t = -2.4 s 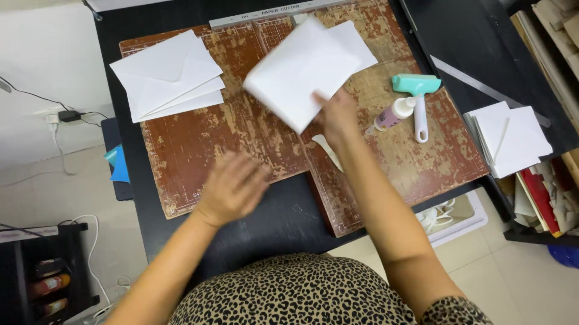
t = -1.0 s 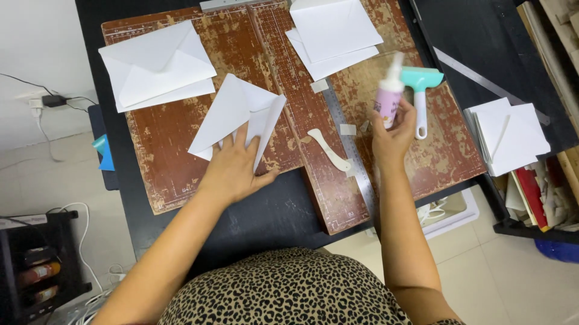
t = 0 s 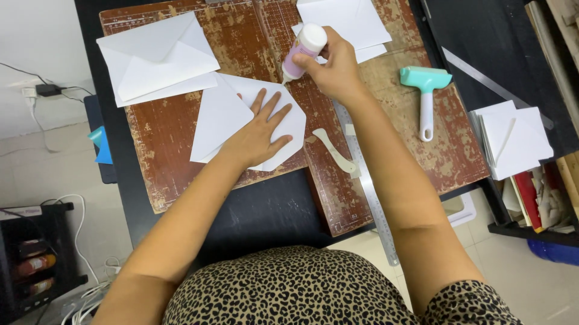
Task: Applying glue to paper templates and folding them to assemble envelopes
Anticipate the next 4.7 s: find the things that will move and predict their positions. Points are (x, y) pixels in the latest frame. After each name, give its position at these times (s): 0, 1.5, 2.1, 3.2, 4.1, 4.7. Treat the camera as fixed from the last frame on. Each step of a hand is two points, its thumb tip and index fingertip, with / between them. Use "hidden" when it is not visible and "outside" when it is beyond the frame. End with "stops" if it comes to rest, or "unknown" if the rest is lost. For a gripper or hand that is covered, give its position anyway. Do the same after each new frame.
glue bottle with pink label: (303, 52) (288, 55) (291, 56) (315, 84) (323, 122) (314, 129)
right hand: (296, 56)/(304, 40) (279, 58)/(289, 46) (282, 60)/(292, 47) (307, 87)/(314, 74) (314, 124)/(326, 111) (306, 134)/(317, 119)

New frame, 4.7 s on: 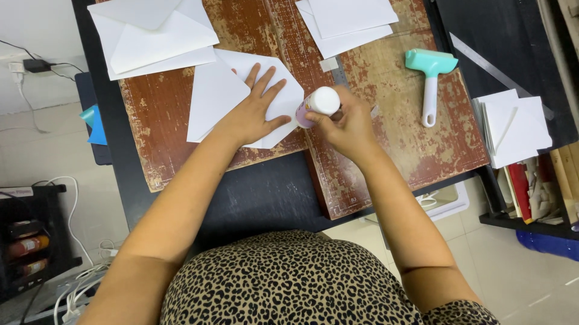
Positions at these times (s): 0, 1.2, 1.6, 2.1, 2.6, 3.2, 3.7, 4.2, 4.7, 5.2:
white paper envelope template: (244, 99) (244, 100) (245, 100) (244, 99) (240, 100) (240, 99) (227, 99) stops
glue bottle with pink label: (317, 107) (286, 129) (283, 131) (390, 89) (408, 97) stops
left hand: (292, 119)/(284, 83) (279, 119)/(283, 82) (272, 122)/(283, 82) (260, 102)/(270, 94) (241, 109)/(265, 91) (238, 94)/(235, 68) (242, 108)/(239, 70) (230, 111)/(247, 81) (227, 102)/(247, 88) (248, 109)/(241, 82)
right hand: (308, 113)/(320, 97) (275, 136)/(286, 119) (270, 140)/(283, 124) (411, 85)/(397, 90) (389, 99)/(421, 89) (285, 121)/(289, 92) (244, 112)/(245, 75) (248, 169)/(242, 124) (238, 183)/(234, 132) (271, 150)/(265, 144)

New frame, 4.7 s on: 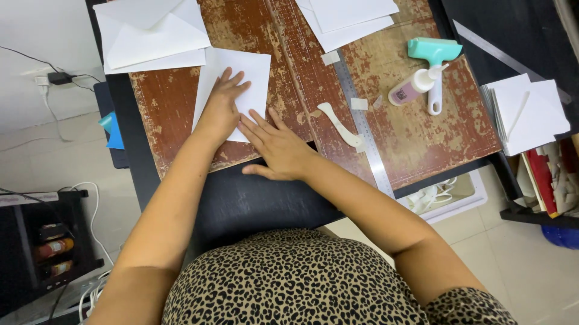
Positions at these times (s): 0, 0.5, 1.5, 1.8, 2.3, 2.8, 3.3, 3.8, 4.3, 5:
white paper envelope template: (232, 95) (231, 96) (230, 100) (230, 98) (231, 110) (232, 110) (236, 101) stops
curved white bone folder: (339, 126) (339, 126) (331, 122) (330, 122) (254, 79) (283, 62) (273, 74) (287, 143) (276, 135) (326, 114)
left hand: (231, 99)/(250, 84) (251, 103)/(244, 78) (249, 110)/(238, 88) (253, 110)/(238, 86) (253, 127)/(243, 98) (252, 125)/(243, 98) (261, 109)/(251, 86) (247, 104)/(248, 93) (243, 104)/(246, 99) (278, 147)/(246, 102)
right hand: (243, 174)/(238, 126) (273, 140)/(268, 137) (283, 87)/(299, 55) (335, 134)/(332, 119) (255, 83)/(245, 82) (288, 66)/(276, 64) (280, 84)/(269, 69) (297, 160)/(283, 145) (282, 137)/(267, 134) (331, 123)/(321, 111)

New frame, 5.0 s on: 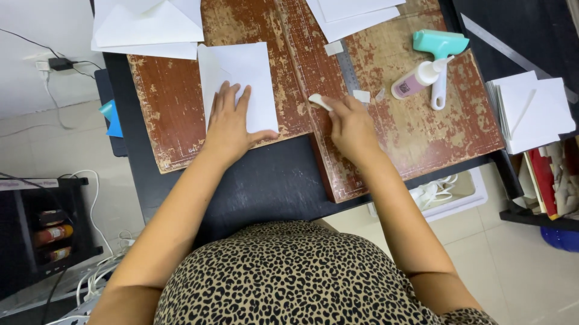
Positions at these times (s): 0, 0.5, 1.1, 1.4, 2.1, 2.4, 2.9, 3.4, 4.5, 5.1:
white paper envelope template: (238, 89) (240, 89) (263, 62) outside outside outside outside outside stops
white paper envelope template: (147, 22) (147, 22) (147, 22) (147, 22) (147, 22) (147, 22) (147, 22) (162, 24) (234, 66) (238, 75)
glue bottle with pink label: (415, 80) (415, 80) (415, 80) (415, 80) (415, 80) (415, 80) (415, 80) (415, 80) outside outside
white assembled envelope: (360, 8) (360, 8) outside outside hidden hidden hidden hidden hidden hidden
left hand: (279, 137)/(248, 91) (214, 96)/(196, 71) (234, 103)/(238, 88) outside (344, 14)/(341, 3) (343, 18)/outside (318, 46)/(308, 9) (157, 58)/(114, 27) (278, 98)/(272, 64) (283, 86)/(274, 56)
right hand: (333, 115)/(324, 102) (288, 83)/(283, 60) outside outside outside outside outside (314, 99)/(324, 88) (361, 4)/outside outside

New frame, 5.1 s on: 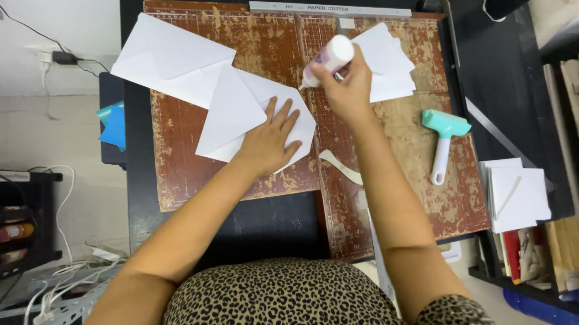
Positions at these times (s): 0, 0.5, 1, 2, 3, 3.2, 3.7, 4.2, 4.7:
glue bottle with pink label: (327, 61) (312, 61) (310, 61) (314, 66) (337, 97) (341, 104) (310, 152) (293, 158) (294, 161)
left hand: (302, 141)/(297, 110) (301, 141)/(297, 111) (302, 140)/(296, 110) (302, 140)/(296, 111) (299, 137)/(297, 110) (300, 139)/(297, 112) (292, 143)/(296, 115) (285, 146)/(299, 115) (286, 148)/(299, 116)
right hand: (313, 65)/(328, 52) (300, 67)/(315, 49) (297, 65)/(311, 51) (302, 71)/(316, 57) (323, 101)/(336, 89) (325, 106)/(338, 94) (295, 160)/(309, 139) (277, 168)/(288, 152) (277, 172)/(287, 153)

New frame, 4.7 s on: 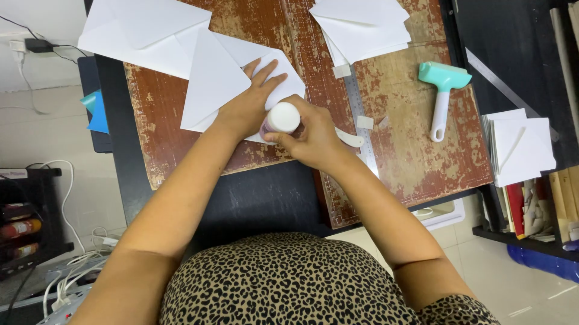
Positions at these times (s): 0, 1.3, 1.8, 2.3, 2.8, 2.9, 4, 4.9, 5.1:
white paper envelope template: (242, 87) (243, 86) (243, 87) (243, 87) (239, 91) (238, 94) (251, 101) (241, 100) (242, 102)
glue bottle with pink label: (280, 122) (314, 103) (290, 121) (279, 123) (377, 95) (398, 94) (419, 113) stops
left hand: (275, 114)/(285, 78) (288, 108)/(284, 77) (275, 111)/(284, 79) (267, 124)/(285, 78) (246, 94)/(255, 95) (245, 101)/(258, 90) (246, 96)/(227, 64) (241, 109)/(255, 81) (239, 103)/(255, 84)
right hand: (263, 136)/(271, 115) (298, 115)/(309, 95) (272, 132)/(284, 114) (262, 135)/(274, 119) (391, 83)/(382, 88) (413, 91)/(402, 96) (300, 112)/(295, 82) (256, 153)/(262, 109) (259, 190)/(261, 141)

